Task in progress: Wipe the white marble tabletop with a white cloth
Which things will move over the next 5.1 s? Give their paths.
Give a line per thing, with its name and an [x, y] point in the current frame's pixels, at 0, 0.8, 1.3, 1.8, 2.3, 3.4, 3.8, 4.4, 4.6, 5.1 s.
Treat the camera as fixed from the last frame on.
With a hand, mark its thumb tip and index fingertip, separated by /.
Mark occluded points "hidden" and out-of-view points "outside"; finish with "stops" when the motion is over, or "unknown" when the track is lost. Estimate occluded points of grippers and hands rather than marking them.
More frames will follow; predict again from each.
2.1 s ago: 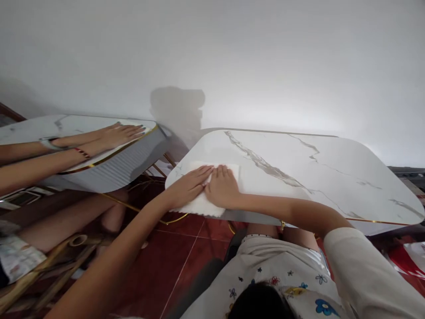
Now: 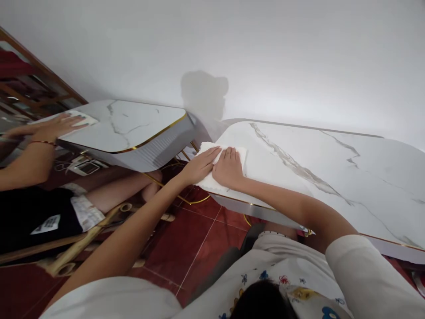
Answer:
white cloth: [220, 167] [248, 149] [257, 128] [253, 137] [234, 175] [274, 134] [275, 128] [271, 149] [268, 166] [288, 190]
left hand: [215, 163]/[222, 150] [247, 141]/[252, 136] [255, 122]/[260, 119] [251, 130]/[256, 125] [233, 166]/[239, 156] [274, 126]/[278, 123] [273, 122]/[277, 121] [272, 143]/[275, 136] [266, 159]/[272, 148] [287, 182]/[291, 167]
right hand: [216, 163]/[225, 148] [249, 143]/[252, 137] [257, 122]/[260, 120] [253, 133]/[259, 125] [234, 171]/[241, 155] [276, 128]/[277, 122] [277, 121]/[277, 123] [272, 146]/[274, 136] [268, 163]/[272, 150] [291, 186]/[289, 169]

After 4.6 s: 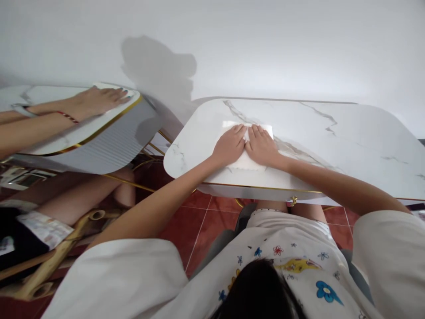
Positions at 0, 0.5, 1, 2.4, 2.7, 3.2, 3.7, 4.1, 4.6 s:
white cloth: [247, 145] [269, 167] [266, 121] [256, 152] [264, 170] [280, 134] [281, 108] [279, 108] [280, 142]
left hand: [244, 139]/[249, 126] [267, 158]/[270, 143] [263, 113]/[266, 107] [252, 144]/[256, 132] [261, 161]/[264, 144] [279, 128]/[281, 117] [279, 100]/[284, 100] [278, 101]/[283, 102] [281, 134]/[283, 124]
right hand: [246, 142]/[249, 128] [272, 162]/[269, 145] [269, 114]/[266, 107] [257, 147]/[258, 133] [266, 165]/[263, 147] [284, 129]/[282, 118] [284, 100]/[281, 98] [283, 102]/[281, 99] [284, 137]/[283, 125]

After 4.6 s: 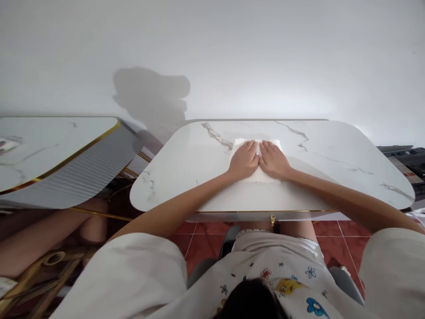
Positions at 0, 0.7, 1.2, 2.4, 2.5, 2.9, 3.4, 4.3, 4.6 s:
white cloth: [258, 160] [291, 181] [277, 137] [278, 170] [278, 179] [301, 193] [296, 151] [290, 128] [296, 144]
left hand: [256, 154]/[259, 143] [293, 173]/[291, 158] [275, 132]/[276, 125] [277, 164]/[277, 151] [278, 172]/[278, 157] [300, 185]/[299, 165] [296, 144]/[296, 135] [291, 123]/[291, 119] [295, 138]/[294, 130]
right hand: [260, 156]/[259, 144] [297, 175]/[291, 158] [278, 133]/[276, 125] [279, 165]/[276, 151] [280, 173]/[277, 157] [305, 185]/[298, 166] [299, 145]/[293, 135] [292, 124]/[289, 118] [297, 139]/[293, 130]

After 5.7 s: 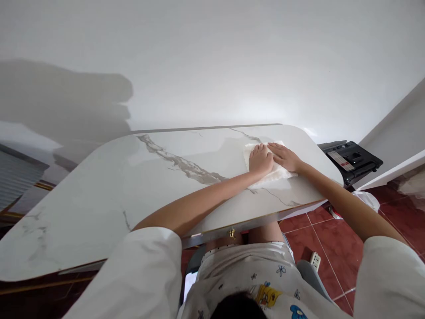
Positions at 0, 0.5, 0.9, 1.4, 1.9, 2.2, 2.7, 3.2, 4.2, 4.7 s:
white cloth: [271, 163] [256, 134] [256, 135] [265, 167] [295, 186] [292, 169] [269, 135] [268, 135] [312, 181] [293, 147]
left hand: [267, 153]/[266, 146] [257, 128]/[258, 125] [256, 130]/[259, 127] [263, 161]/[262, 150] [296, 179]/[288, 162] [295, 163]/[289, 151] [272, 130]/[271, 125] [271, 131]/[269, 124] [317, 174]/[312, 160] [297, 140]/[293, 134]
right hand: [270, 157]/[265, 146] [259, 129]/[255, 124] [258, 131]/[256, 125] [265, 163]/[260, 151] [297, 181]/[287, 164] [297, 164]/[289, 152] [273, 130]/[268, 125] [272, 131]/[267, 126] [317, 173]/[307, 160] [299, 141]/[291, 135]

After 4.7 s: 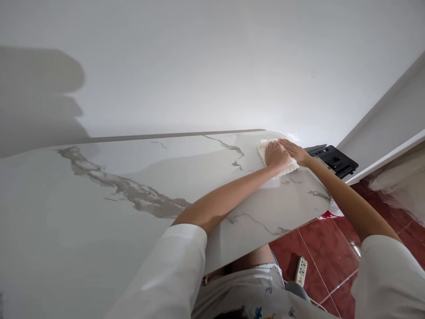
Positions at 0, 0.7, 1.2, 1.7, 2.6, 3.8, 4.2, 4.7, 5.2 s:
white cloth: [279, 157] [271, 139] [297, 166] [284, 211] outside [29, 171] outside outside [85, 191]
left hand: [283, 150]/[277, 142] [278, 133]/[272, 127] [307, 162]/[299, 151] [289, 210]/[284, 189] outside [4, 165]/[35, 148] outside outside [72, 177]/[92, 161]
right hand: [284, 150]/[275, 143] [276, 133]/[271, 128] [306, 160]/[296, 152] [288, 204]/[280, 186] outside [13, 165]/[39, 146] outside outside [76, 180]/[89, 163]

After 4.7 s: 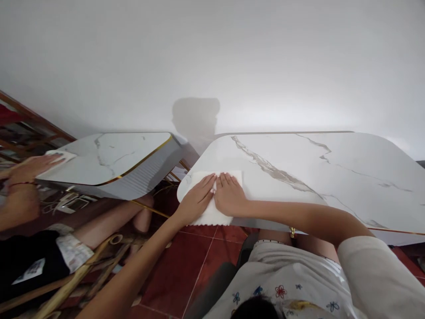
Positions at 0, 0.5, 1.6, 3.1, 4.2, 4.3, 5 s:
white cloth: [214, 198] [239, 156] [229, 162] [258, 144] [249, 169] [245, 178] [271, 175]
left hand: [212, 191]/[218, 177] [238, 147]/[242, 142] [227, 156]/[232, 148] [254, 139]/[258, 133] [246, 161]/[252, 152] [243, 171]/[248, 160] [268, 169]/[273, 159]
right hand: [215, 191]/[218, 176] [240, 149]/[242, 142] [229, 156]/[232, 147] [258, 139]/[257, 134] [249, 162]/[251, 152] [246, 172]/[248, 160] [274, 170]/[270, 159]

